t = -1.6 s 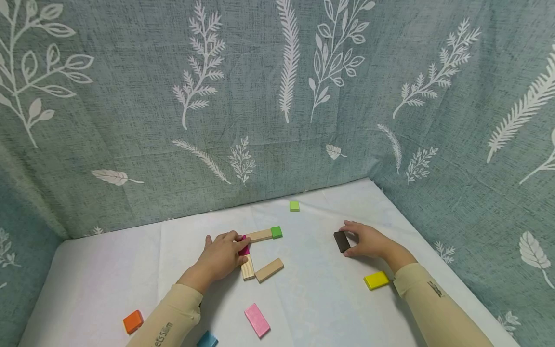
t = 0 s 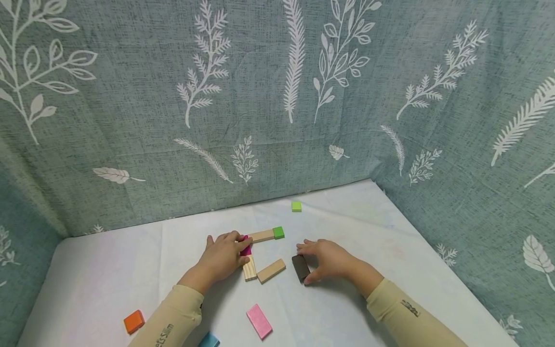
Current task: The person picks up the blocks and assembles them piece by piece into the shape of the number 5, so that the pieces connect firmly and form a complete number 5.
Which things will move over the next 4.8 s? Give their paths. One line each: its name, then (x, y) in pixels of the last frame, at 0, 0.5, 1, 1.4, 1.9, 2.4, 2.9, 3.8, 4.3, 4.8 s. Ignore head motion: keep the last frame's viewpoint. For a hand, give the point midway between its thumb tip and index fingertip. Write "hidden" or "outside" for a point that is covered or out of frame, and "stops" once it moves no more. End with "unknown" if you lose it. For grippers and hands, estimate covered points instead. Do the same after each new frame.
dark brown rectangular block: (301, 268) (313, 258) (334, 239) stops
light green square block: (297, 206) (297, 206) (297, 206) (297, 206) (296, 208) (297, 222) (293, 256) (293, 262) stops
right hand: (294, 267) (306, 256) (303, 213) (291, 206) (290, 209) (291, 222) (288, 258) (290, 269) (307, 246) (329, 231)

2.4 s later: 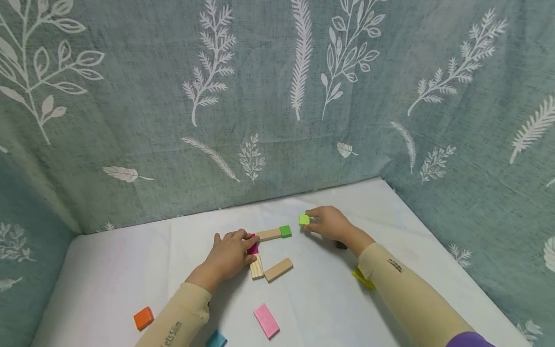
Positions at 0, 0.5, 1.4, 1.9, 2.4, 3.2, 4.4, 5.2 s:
dark brown rectangular block: (341, 244) (341, 244) (341, 244) (341, 244) (341, 244) (343, 235) (317, 282) (314, 280)
light green square block: (304, 221) (300, 255) (300, 261) stops
right hand: (298, 221) (295, 257) (297, 269) (314, 246) (337, 230) (336, 235) (311, 279) (309, 276)

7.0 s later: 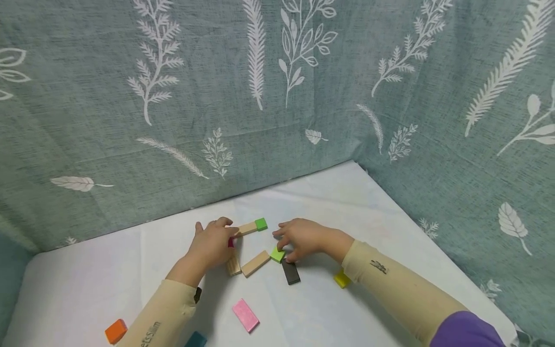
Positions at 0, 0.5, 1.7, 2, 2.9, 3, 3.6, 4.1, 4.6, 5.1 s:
yellow rectangular block: (343, 279) (343, 279) (341, 278) (335, 301) (298, 299) (296, 298) stops

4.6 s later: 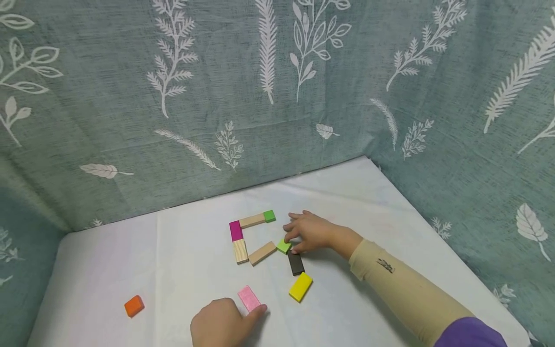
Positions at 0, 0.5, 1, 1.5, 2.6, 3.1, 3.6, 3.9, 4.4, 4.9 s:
light pink rectangular block: (251, 301) (248, 298) (253, 301) (278, 309) (284, 306) stops
blue square block: (204, 322) (204, 322) (204, 322) (204, 322) (204, 322) (204, 322) (204, 322) (204, 322) (209, 314) (256, 309)
left hand: (244, 318) (235, 315) (239, 309) (264, 308) (270, 309) (261, 303) (188, 332) (195, 330) (204, 320) (246, 311)

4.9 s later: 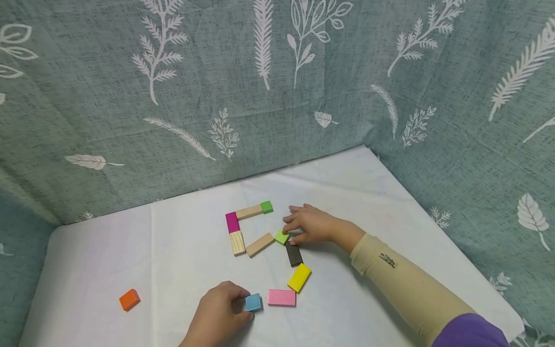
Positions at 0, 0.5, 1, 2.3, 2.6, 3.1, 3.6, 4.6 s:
orange square block: (129, 299) (129, 299) (129, 299) (126, 293) (156, 284) (233, 285) (239, 284) hidden
left hand: (243, 305) (248, 301) (249, 302) (124, 295) (153, 288) (227, 289) (232, 288) unknown

